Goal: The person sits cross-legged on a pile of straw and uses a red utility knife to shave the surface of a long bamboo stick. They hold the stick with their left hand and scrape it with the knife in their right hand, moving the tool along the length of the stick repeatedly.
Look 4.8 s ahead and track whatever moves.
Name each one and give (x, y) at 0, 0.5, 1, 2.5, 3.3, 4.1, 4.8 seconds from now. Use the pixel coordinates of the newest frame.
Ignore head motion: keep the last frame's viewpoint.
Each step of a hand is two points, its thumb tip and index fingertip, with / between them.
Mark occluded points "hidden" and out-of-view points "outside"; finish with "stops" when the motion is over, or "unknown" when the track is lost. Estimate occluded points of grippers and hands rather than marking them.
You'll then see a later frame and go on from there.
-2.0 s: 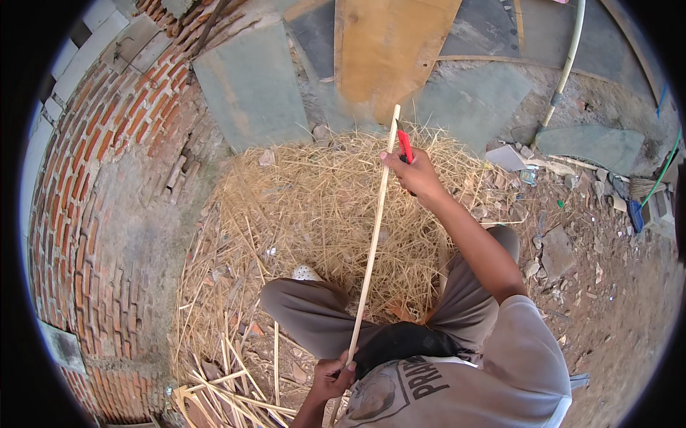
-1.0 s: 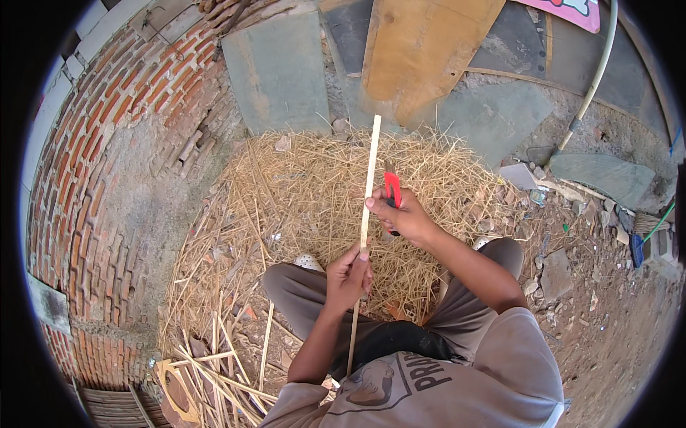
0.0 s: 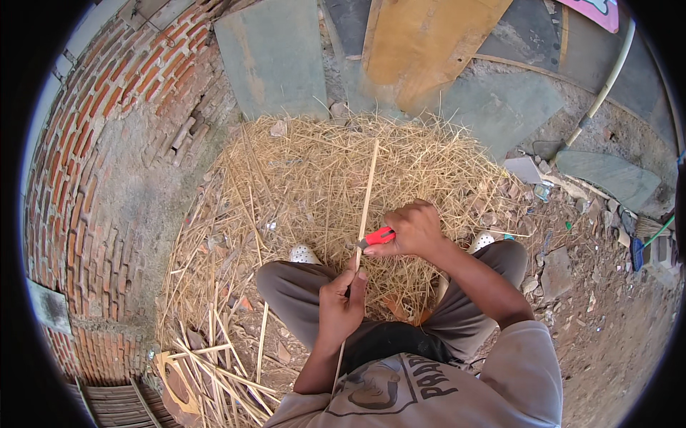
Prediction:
long bamboo stick: (358, 259) (385, 286) (351, 276) (354, 275) (356, 279) (367, 279) (348, 282)
red utility knife: (383, 235) (433, 157) (379, 253) (381, 244) (385, 252) (406, 187) (377, 256)
left hand: (363, 273)/(362, 256) (374, 310)/(375, 294) (353, 285)/(356, 268) (359, 293)/(360, 275) (359, 300)/(358, 281) (367, 305)/(367, 288) (348, 301)/(347, 285)
right hand: (368, 252)/(401, 230) (410, 158)/(435, 175) (362, 273)/(391, 252) (365, 265)/(397, 242) (367, 269)/(398, 250) (382, 201)/(416, 195) (360, 273)/(387, 254)

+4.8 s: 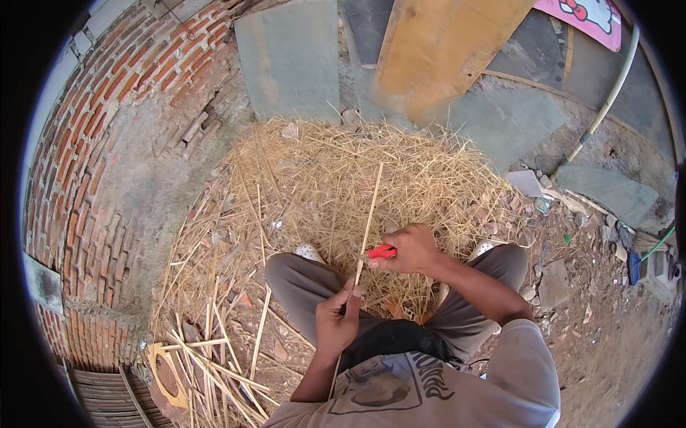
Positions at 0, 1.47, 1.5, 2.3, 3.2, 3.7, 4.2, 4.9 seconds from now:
long bamboo stick: (358, 274) (357, 269) (359, 269) (367, 278) (360, 268) (362, 273) (390, 290) (360, 267)
red utility knife: (386, 251) (386, 242) (389, 235) (404, 202) (383, 250) (389, 226) (443, 165) (384, 257)
left hand: (357, 292)/(356, 277) (361, 289)/(359, 271) (362, 289)/(361, 272) (368, 301)/(368, 287) (362, 287)/(365, 273) (365, 293)/(368, 279) (377, 321)/(383, 306) (362, 294)/(366, 279)
right hand: (370, 266)/(395, 250) (370, 256)/(401, 242) (372, 251)/(403, 237) (387, 212)/(416, 205) (367, 267)/(397, 250) (376, 237)/(406, 223) (419, 164)/(436, 183) (368, 273)/(394, 260)

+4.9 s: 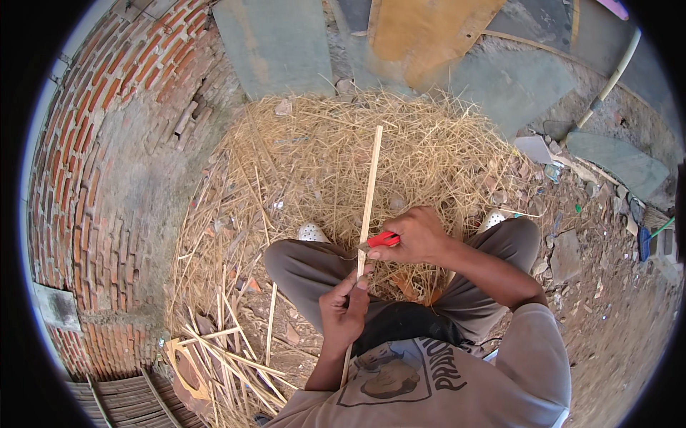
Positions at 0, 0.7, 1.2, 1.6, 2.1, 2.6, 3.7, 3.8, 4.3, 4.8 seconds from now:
long bamboo stick: (361, 254) (362, 257) (361, 259) (363, 268) (345, 280) (352, 262) (342, 269) (345, 264) (350, 260) (361, 267)
red utility knife: (387, 240) (386, 231) (386, 227) (397, 197) (438, 142) (382, 230) (394, 207) (384, 227) (380, 222) (398, 185)
left hand: (365, 283)/(368, 266) (362, 281)/(371, 268) (361, 282)/(371, 270) (363, 295)/(372, 281) (350, 313)/(360, 302) (355, 286)/(358, 270) (340, 284)/(353, 276) (342, 279)/(355, 271) (352, 276)/(360, 267) (361, 285)/(372, 275)
right hand: (370, 259)/(398, 241) (372, 254)/(406, 223) (373, 250)/(405, 219) (380, 212)/(415, 194) (419, 136)/(439, 161) (365, 250)/(396, 229) (375, 219)/(397, 211) (366, 242)/(388, 226) (363, 243)/(394, 224) (379, 195)/(411, 183)

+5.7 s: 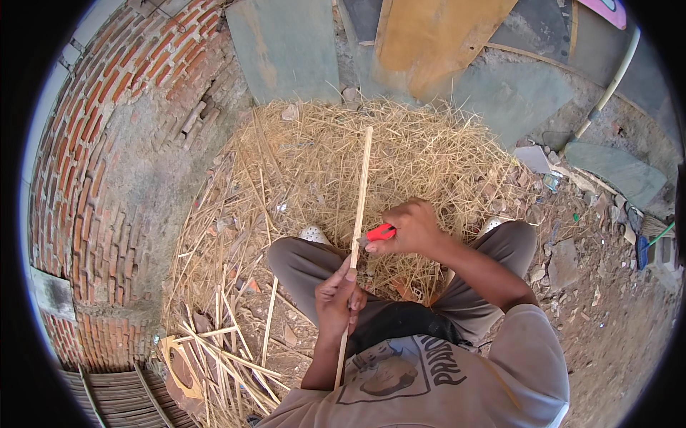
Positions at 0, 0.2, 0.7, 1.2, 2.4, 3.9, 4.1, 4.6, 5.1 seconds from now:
long bamboo stick: (355, 254) (357, 253) (405, 284) (352, 259) (358, 272) (375, 264) (378, 269) (354, 270) (364, 262)
red utility knife: (384, 232) (388, 222) (456, 134) (381, 233) (406, 197) (415, 175) (424, 163) (413, 193) (392, 219)
left hand: (350, 272)/(354, 253) (354, 273)/(356, 253) (377, 310)/(384, 292) (351, 279)/(351, 259) (358, 292)/(361, 276) (370, 289)/(373, 270) (375, 300)/(378, 280) (354, 294)/(355, 276) (361, 286)/(362, 267)
right hand: (367, 250)/(398, 229) (371, 237)/(403, 216) (435, 126)/(451, 153) (364, 253)/(393, 233) (390, 201)/(414, 202) (391, 193)/(422, 187) (404, 169)/(432, 169) (396, 200)/(420, 198) (377, 232)/(408, 218)

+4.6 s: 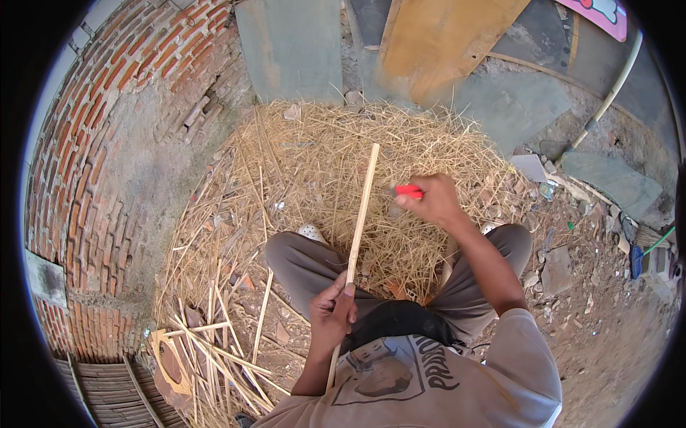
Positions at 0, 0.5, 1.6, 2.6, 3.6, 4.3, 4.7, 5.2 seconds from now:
long bamboo stick: (352, 264) (362, 256) (356, 257) (362, 257) (355, 260) (371, 264) (344, 267) (354, 255)
red utility knife: (411, 192) (390, 216) (387, 230) (397, 201) (385, 217) (411, 180) (411, 187) (382, 227)
left hand: (351, 288)/(351, 270) (357, 280)/(359, 261) (354, 281)/(354, 261) (363, 284)/(362, 264) (357, 285)/(353, 266) (371, 297)/(371, 279) (344, 295)/(346, 281) (354, 278)/(351, 263)
right hand: (395, 197)/(417, 197) (375, 228)/(405, 216) (372, 241)/(400, 226) (377, 217)/(409, 203) (366, 236)/(397, 222) (392, 188)/(422, 184) (392, 192)/(414, 195) (366, 246)/(397, 225)

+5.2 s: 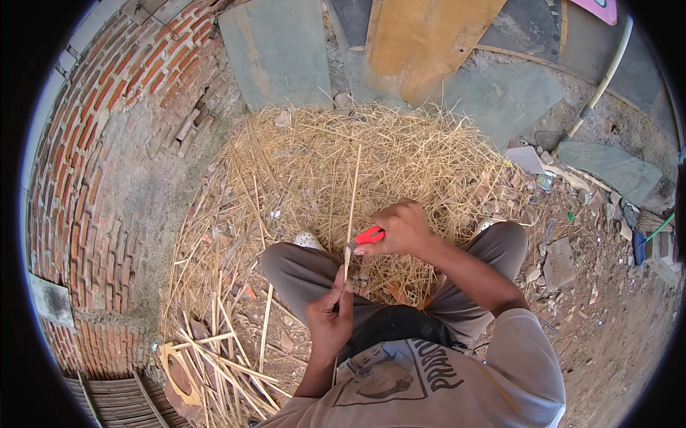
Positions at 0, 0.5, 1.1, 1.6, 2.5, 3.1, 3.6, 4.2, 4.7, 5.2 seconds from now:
long bamboo stick: (346, 265) (360, 272) (343, 271) (359, 276) (350, 264) (353, 268) (355, 264) (366, 277) (378, 287) (349, 267)
red utility knife: (373, 235) (396, 190) (367, 243) (393, 182) (375, 226) (389, 215) (377, 237) (409, 174) (431, 148) (375, 230)
left hand: (347, 289)/(344, 274) (359, 302)/(357, 287) (347, 290)/(341, 273) (357, 299)/(357, 293) (353, 288)/(350, 273) (354, 295)/(351, 281) (357, 292)/(354, 276) (364, 303)/(362, 287) (368, 318)/(367, 304) (350, 286)/(355, 273)
right hand: (357, 256)/(388, 232) (378, 195)/(409, 191) (354, 262)/(382, 243) (375, 189)/(407, 192) (361, 244)/(390, 223) (369, 230)/(394, 217) (362, 251)/(392, 229) (388, 182)/(417, 181) (411, 147)/(430, 169) (360, 241)/(385, 228)

